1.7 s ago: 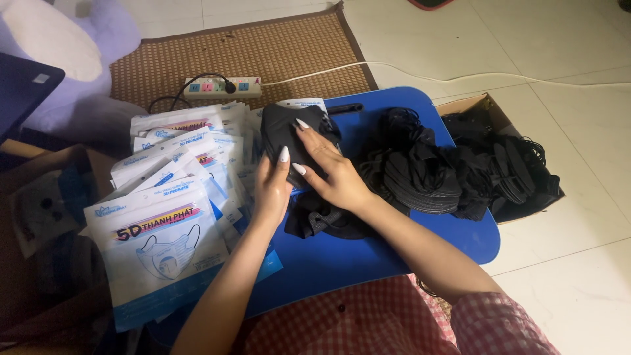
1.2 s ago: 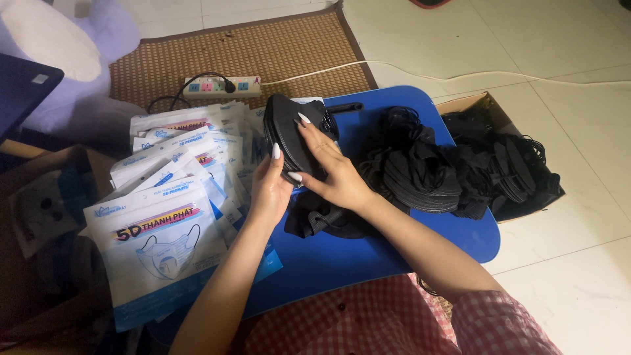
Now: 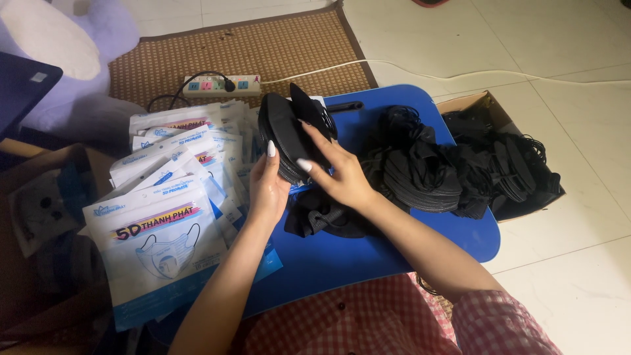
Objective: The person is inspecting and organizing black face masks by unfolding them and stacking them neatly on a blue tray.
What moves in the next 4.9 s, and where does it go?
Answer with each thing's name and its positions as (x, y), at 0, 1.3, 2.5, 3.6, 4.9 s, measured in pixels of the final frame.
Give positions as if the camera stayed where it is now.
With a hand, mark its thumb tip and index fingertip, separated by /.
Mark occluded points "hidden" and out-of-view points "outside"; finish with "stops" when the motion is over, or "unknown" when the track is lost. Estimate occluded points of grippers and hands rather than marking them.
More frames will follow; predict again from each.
right hand: (305, 165)/(306, 126) (319, 152)/(312, 123) (327, 147)/(321, 112) (296, 176)/(315, 116) (301, 166)/(307, 120)

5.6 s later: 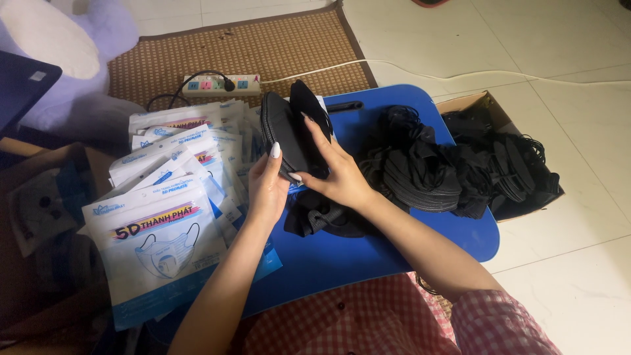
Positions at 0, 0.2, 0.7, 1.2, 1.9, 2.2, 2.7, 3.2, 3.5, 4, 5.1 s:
left hand: (277, 150)/(286, 137) (275, 147)/(284, 133) (271, 148)/(282, 133) stops
right hand: (295, 175)/(307, 118) (311, 159)/(313, 116) (328, 149)/(314, 118) (306, 163)/(313, 115) (324, 149)/(329, 107) (328, 149)/(314, 117) (319, 150)/(310, 118) (295, 172)/(311, 115) (300, 167)/(311, 116) (325, 148)/(317, 114) (297, 172)/(306, 121)

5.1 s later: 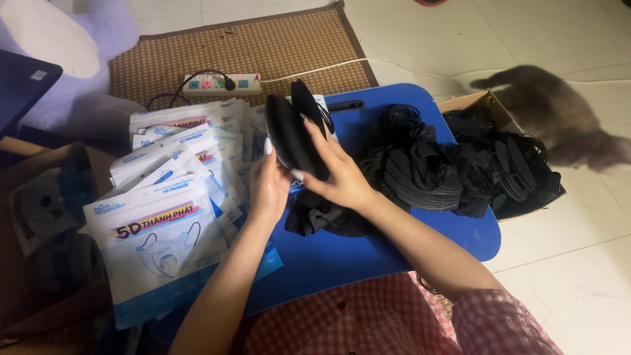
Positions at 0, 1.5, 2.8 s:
left hand: (270, 149)/(284, 137) (273, 147)/(283, 132) (295, 159)/(293, 140)
right hand: (297, 172)/(307, 120) (319, 152)/(328, 109) (308, 149)/(318, 109)

